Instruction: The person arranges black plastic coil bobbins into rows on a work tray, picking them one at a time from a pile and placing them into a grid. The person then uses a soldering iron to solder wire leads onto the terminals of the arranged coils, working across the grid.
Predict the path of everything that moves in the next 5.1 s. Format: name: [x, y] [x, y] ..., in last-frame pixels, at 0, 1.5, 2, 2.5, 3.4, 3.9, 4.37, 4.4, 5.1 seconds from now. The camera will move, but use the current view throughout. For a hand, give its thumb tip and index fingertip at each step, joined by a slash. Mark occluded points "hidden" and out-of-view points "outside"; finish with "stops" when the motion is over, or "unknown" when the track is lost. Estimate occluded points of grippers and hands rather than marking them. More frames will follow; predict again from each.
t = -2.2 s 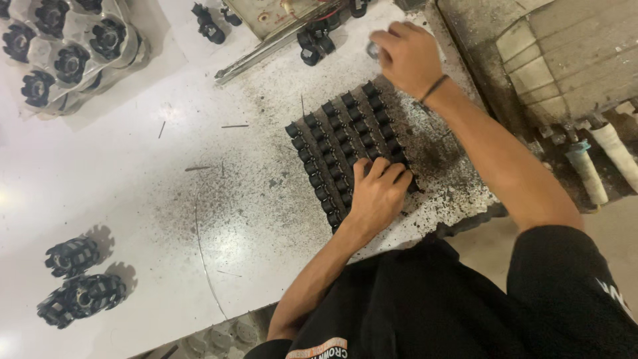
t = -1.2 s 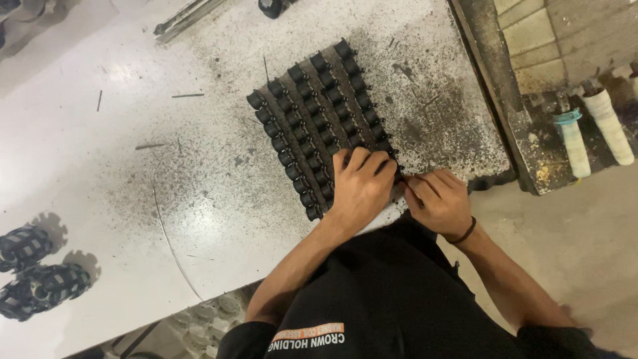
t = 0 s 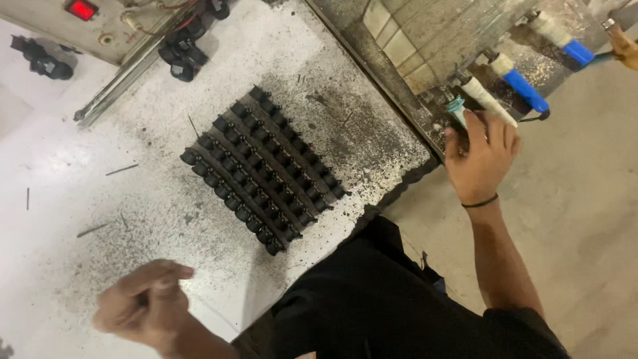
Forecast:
soldering iron with white handle and teal collar: [460, 114] [430, 215] [417, 212] [428, 194] [390, 201] [412, 181] [382, 190] [378, 191] [401, 162]
thin solder wire: [206, 304] [292, 266] [300, 265] [299, 261] [299, 254] [290, 246] [301, 244] [301, 244] [289, 236]
left hand: [164, 269]/[177, 269] [338, 213]/[340, 193] [351, 217]/[348, 203] [324, 212]/[320, 194] [344, 202]/[342, 185] [326, 194]/[324, 172] [340, 191]/[338, 176] [339, 191]/[338, 175] [323, 178]/[322, 164]
right hand: [445, 134]/[460, 121] [443, 221]/[439, 204] [425, 216]/[426, 200] [443, 196]/[436, 183] [403, 205]/[406, 187] [432, 184]/[428, 168] [394, 189]/[396, 173] [392, 189]/[394, 173] [419, 163]/[412, 153]

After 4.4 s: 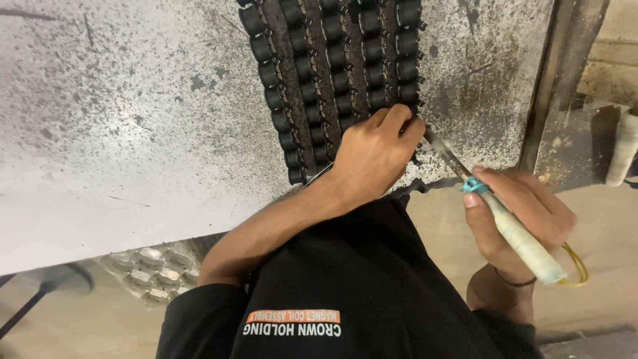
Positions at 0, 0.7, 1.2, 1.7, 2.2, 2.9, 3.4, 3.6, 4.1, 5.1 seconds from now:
soldering iron with white handle and teal collar: [486, 197] [515, 166] [507, 164] [520, 145] [498, 150] [527, 119] [507, 120] [540, 111] [535, 87] [557, 56]
thin solder wire: [319, 175] [313, 162] hidden hidden hidden hidden hidden hidden [295, 188] [253, 198]
left hand: [402, 144]/[415, 127] [396, 120]/[408, 104] [398, 123]/[415, 100] [391, 93]/[412, 69] [399, 105]/[415, 84] [394, 71]/[404, 58] [404, 82]/[420, 54] [398, 87]/[428, 48] [391, 43]/[404, 24] outside
right hand: [480, 189]/[491, 169] [517, 171]/[512, 151] [495, 158]/[506, 141] [523, 149]/[523, 132] [488, 140]/[504, 119] [532, 119]/[537, 101] [484, 106]/[505, 90] [528, 102]/[535, 81] [539, 83]/[534, 66] [559, 55]/[557, 31]

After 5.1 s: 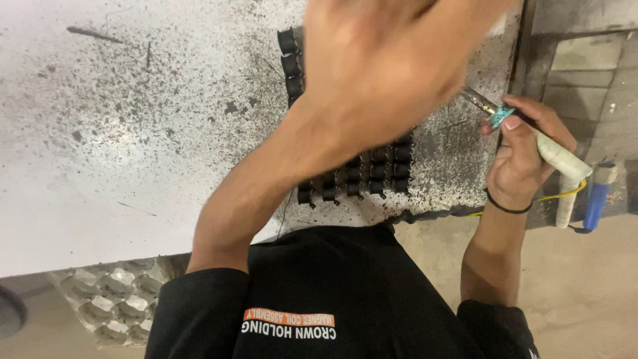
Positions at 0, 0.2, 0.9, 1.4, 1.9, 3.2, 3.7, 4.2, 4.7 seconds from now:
soldering iron with white handle and teal collar: [511, 124] [510, 114] [502, 105] [520, 94] [515, 82] [521, 149] [495, 114] [482, 80] [482, 70]
thin solder wire: [287, 203] [280, 220] [286, 216] [290, 213] [293, 213] [290, 203] [275, 214] [282, 215] hidden
left hand: [430, 26]/[467, 6] [403, 42]/[420, 28] [402, 76]/[415, 61] [413, 19]/outside [403, 52]/[413, 41] [403, 23]/[410, 17] [362, 33]/[380, 22] [372, 48]/[384, 36] [383, 56]/[395, 29]
right hand: [513, 123]/[510, 106] [515, 113]/[512, 101] [488, 97]/[496, 80] [524, 89]/[521, 74] [515, 77]/[517, 59] [532, 146]/[529, 127] [497, 111]/[497, 93] [481, 75]/[482, 58] [472, 71]/[471, 53]

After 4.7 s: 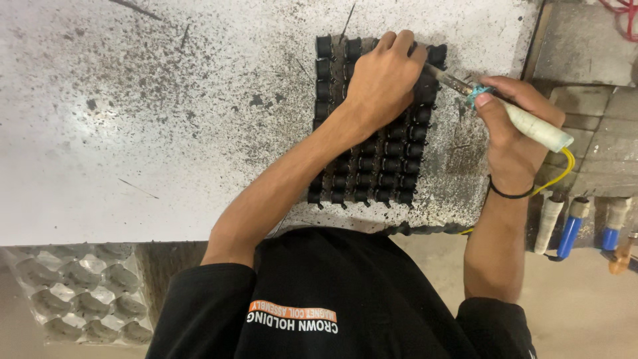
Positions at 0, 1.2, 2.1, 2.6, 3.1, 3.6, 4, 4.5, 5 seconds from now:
soldering iron with white handle and teal collar: [492, 103] [486, 129] [478, 156] [478, 152] [496, 157] [474, 179] [472, 174] [489, 180] [469, 197]
left hand: [398, 78]/[414, 56] [394, 96]/[404, 84] [381, 113]/[394, 100] [392, 116]/[402, 103] [397, 103]/[402, 91] [384, 134]/[392, 126] [390, 142]/[399, 128] [392, 125]/[395, 113] [382, 153]/[392, 142]
right hand: [484, 102]/[484, 86] [480, 124]/[482, 112] [478, 154]/[486, 142] [471, 147]/[476, 136] [494, 156]/[503, 143] [472, 177]/[478, 163] [464, 168]/[469, 156] [485, 177]/[488, 162] [466, 197]/[468, 183]

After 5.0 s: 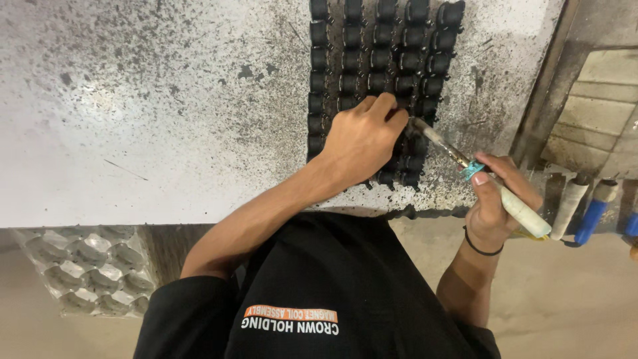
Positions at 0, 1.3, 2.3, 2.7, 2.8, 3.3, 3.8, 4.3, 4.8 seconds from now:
soldering iron with white handle and teal collar: [482, 177] [474, 198] [473, 199] [466, 221] [464, 220] [460, 218] [477, 225] [454, 238] [452, 238]
left hand: [387, 129]/[399, 117] [383, 145]/[394, 135] [397, 140]/[402, 130] [375, 171]/[389, 154] [378, 168]/[392, 154] [384, 169]/[393, 159] [375, 164]/[384, 149] [376, 188]/[387, 173] [383, 188]/[391, 175]
right hand: [480, 177]/[483, 163] [475, 200]/[477, 184] [469, 196]/[477, 179] [465, 219]/[466, 202] [463, 219]/[464, 202] [452, 213]/[459, 197] [474, 225]/[480, 207] [450, 237]/[455, 220] [442, 229]/[449, 216]

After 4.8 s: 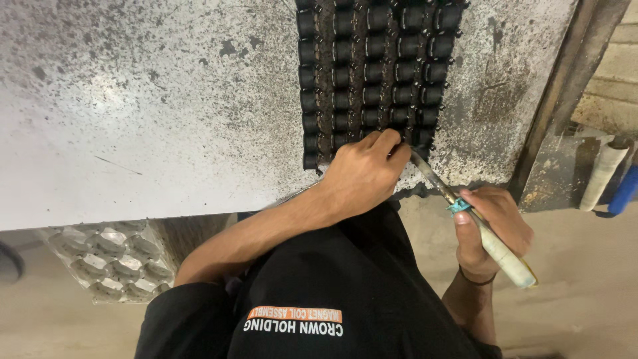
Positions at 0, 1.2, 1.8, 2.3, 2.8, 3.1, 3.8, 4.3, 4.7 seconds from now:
soldering iron with white handle and teal collar: [469, 215] [461, 236] [455, 236] [449, 238] [440, 235] [436, 238] [460, 222] [450, 217] [444, 217]
thin solder wire: [306, 189] [302, 193] [303, 192] [259, 205] [274, 198] [278, 198] [282, 196] [285, 194] [289, 192]
left hand: [391, 165]/[399, 151] [379, 184]/[392, 168] [388, 180]/[397, 165] [338, 174]/[359, 154] [355, 183]/[367, 167] [364, 185]/[371, 170] [334, 173]/[351, 149] [366, 169]/[373, 152] [369, 167]/[376, 152]
right hand: [458, 206]/[465, 192] [453, 231]/[462, 217] [446, 228]/[457, 214] [445, 234]/[450, 216] [433, 232]/[440, 215] [427, 231]/[437, 216] [462, 224]/[466, 202] [446, 215]/[453, 198] [432, 208]/[442, 192]

